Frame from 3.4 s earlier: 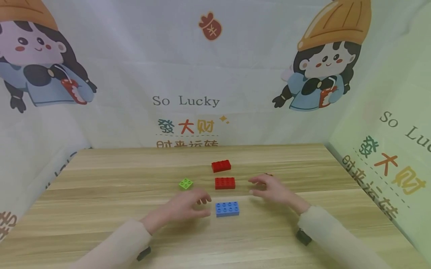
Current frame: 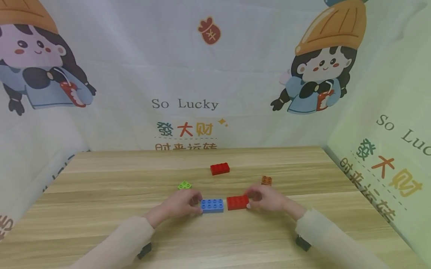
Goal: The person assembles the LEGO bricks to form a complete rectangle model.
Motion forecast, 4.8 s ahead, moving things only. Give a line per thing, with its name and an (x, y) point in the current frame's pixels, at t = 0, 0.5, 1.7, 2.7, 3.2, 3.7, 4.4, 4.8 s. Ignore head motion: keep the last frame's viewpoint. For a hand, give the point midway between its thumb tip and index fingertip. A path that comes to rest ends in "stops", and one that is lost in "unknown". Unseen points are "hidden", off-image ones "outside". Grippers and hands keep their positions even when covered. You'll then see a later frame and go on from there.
right hand: (239, 195) (238, 198) (238, 198) (229, 168) (226, 163) (220, 165) (218, 165) (219, 169)

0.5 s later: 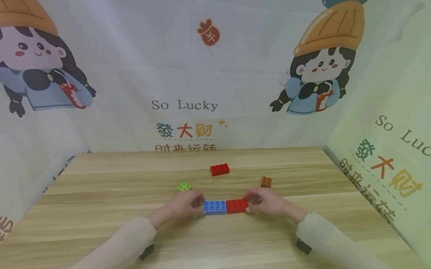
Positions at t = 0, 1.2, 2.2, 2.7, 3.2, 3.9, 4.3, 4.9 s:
right hand: (238, 199) (238, 199) (229, 168) (225, 164) (220, 166) (218, 166) (219, 170) (220, 170)

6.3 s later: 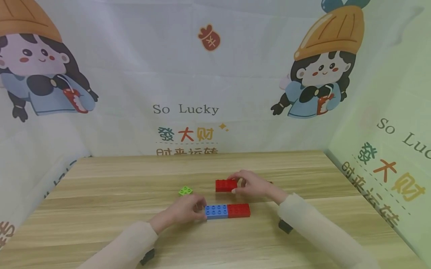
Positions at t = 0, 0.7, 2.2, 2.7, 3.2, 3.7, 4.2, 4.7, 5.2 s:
red rectangular brick: (226, 185) (231, 200) (229, 207) stops
left hand: (202, 207) (202, 207) (202, 207) (210, 200) (215, 201) stops
right hand: (224, 182) (229, 195) (227, 201) stops

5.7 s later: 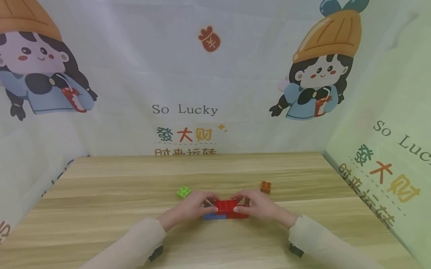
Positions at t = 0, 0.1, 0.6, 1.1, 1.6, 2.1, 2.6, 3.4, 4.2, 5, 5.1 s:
right hand: (226, 199) (226, 199) (226, 200) (227, 201) (227, 199) (227, 199) (227, 199) (259, 177) (258, 182) (256, 189) (256, 190)

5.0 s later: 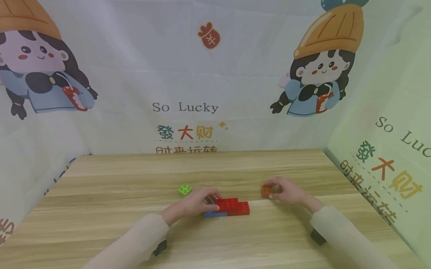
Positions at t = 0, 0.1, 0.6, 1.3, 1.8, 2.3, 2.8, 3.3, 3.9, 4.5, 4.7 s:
orange square brick: (267, 191) (265, 192) (258, 201) (248, 202) (245, 203) stops
right hand: (257, 186) (257, 188) (251, 196) (241, 198) (237, 198) (235, 197) (235, 198) (234, 197) (233, 198) (231, 198) (229, 198)

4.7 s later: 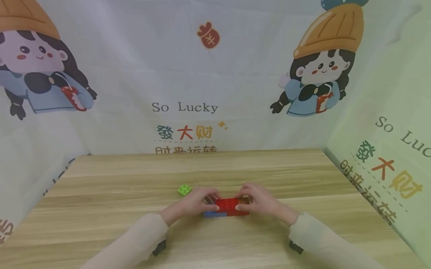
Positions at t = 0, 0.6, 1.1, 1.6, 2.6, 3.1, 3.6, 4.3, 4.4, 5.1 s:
lime green square brick: (185, 190) (185, 190) (185, 190) (185, 190) (186, 193) (187, 195) (187, 195) (192, 195) (195, 194) (206, 199)
left hand: (215, 199) (215, 197) (194, 181) (185, 180) (184, 186) (187, 189) (186, 190) (192, 190) (195, 190) (205, 194)

